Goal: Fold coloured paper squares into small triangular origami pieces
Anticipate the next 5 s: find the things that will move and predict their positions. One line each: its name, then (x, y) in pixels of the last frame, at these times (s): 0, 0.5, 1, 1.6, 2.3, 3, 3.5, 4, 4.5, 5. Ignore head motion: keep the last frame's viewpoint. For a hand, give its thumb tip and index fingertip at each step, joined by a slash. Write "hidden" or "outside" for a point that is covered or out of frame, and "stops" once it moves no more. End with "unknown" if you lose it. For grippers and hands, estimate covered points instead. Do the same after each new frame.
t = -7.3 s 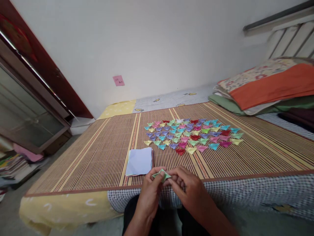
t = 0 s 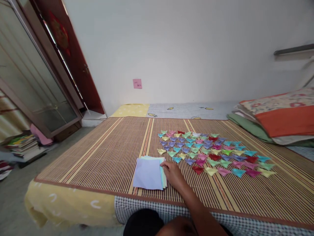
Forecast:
lavender paper square: (148, 174) (144, 175) (150, 164) (178, 154) (174, 143) (173, 142) (171, 142) (171, 147) (167, 147) (166, 144)
left hand: (199, 234)/(201, 228) (197, 225)/(199, 220) unknown
right hand: (165, 167)/(159, 167) (152, 191)/(148, 180) (163, 171)/(161, 174) (190, 149)/(190, 150) (184, 142)/(185, 147) (185, 144)/(186, 149) (182, 144)/(186, 146) (178, 144)/(180, 148) (184, 152)/(178, 142) (178, 151)/(173, 151)

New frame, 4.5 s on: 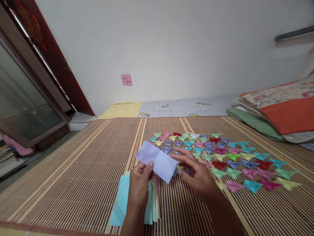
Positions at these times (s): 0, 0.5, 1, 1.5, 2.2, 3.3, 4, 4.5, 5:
lavender paper square: (157, 161) (156, 158) (156, 156) (164, 157) (157, 167) (157, 163) (166, 176) (166, 176) (167, 170)
left hand: (156, 160)/(156, 167) (153, 159)/(155, 160) (159, 163)/(158, 159) (162, 164)/(164, 169) (155, 161)/(152, 160) (158, 161)/(159, 162) (165, 174)/(170, 173) (167, 175)/(170, 177) (166, 165)/(162, 154)
right hand: (179, 168)/(171, 155) (171, 169)/(164, 168) (168, 163)/(170, 164) (172, 162)/(172, 164) (178, 164)/(168, 156) (174, 161)/(175, 163) (168, 169)/(168, 175) (169, 172)/(168, 176) (170, 167)/(171, 174)

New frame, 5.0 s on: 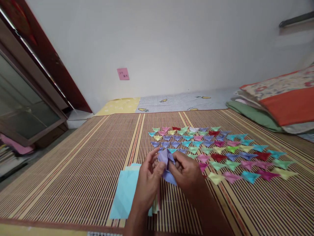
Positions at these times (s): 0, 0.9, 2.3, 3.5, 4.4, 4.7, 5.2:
lavender paper square: (166, 165) (161, 163) (172, 171) (159, 166) (158, 169) (160, 173) (161, 175)
left hand: (165, 160)/(161, 149) (156, 161)/(161, 156) (168, 168)/(168, 156) (160, 163)/(162, 163) (162, 162)/(158, 167) (161, 162)/(158, 171) (162, 165)/(160, 175)
right hand: (169, 161)/(170, 168) (176, 152)/(169, 151) (172, 155)/(174, 163) (166, 159)/(166, 166) (163, 161)/(169, 169) (164, 162)/(167, 163) (165, 162)/(168, 166)

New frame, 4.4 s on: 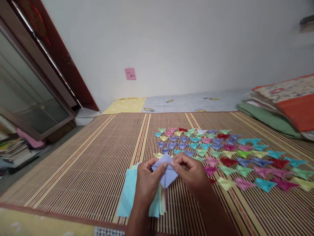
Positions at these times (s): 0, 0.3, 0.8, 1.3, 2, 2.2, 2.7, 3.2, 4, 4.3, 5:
lavender paper square: (166, 170) (168, 173) (169, 176) (170, 177) (167, 172) (167, 169) (166, 170) (167, 169) (168, 171) (170, 170) (166, 171)
left hand: (170, 163)/(166, 168) (169, 163)/(166, 172) (170, 166)/(168, 176) (172, 169)/(169, 177) (170, 167)/(165, 174) (169, 165)/(165, 173) (170, 165)/(164, 172) (171, 165)/(162, 168) (172, 164)/(161, 157) (170, 163)/(167, 159) (171, 167)/(168, 169)
right hand: (171, 161)/(177, 170) (172, 162)/(175, 164) (173, 163)/(176, 167) (173, 163)/(176, 165) (173, 165)/(177, 173) (173, 164)/(177, 172) (172, 163)/(180, 173) (173, 163)/(179, 172) (171, 162)/(170, 165) (172, 160)/(174, 167) (168, 166)/(171, 171)

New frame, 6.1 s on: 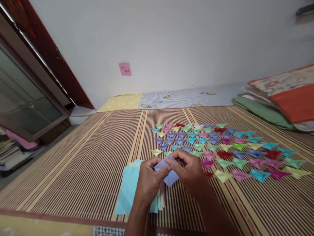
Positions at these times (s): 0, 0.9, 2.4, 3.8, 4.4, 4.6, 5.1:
lavender paper square: (168, 170) (166, 150) (165, 159) (161, 161) (163, 154) (163, 157) (164, 157)
left hand: (175, 165)/(167, 171) (177, 161)/(172, 155) (167, 160)/(165, 160) (162, 161)/(156, 170) (160, 156)/(158, 160) (161, 158)/(159, 162) (161, 157)/(158, 163)
right hand: (167, 159)/(169, 167) (173, 150)/(176, 153) (172, 159)/(176, 165) (166, 160)/(170, 166) (170, 155)/(173, 162) stops

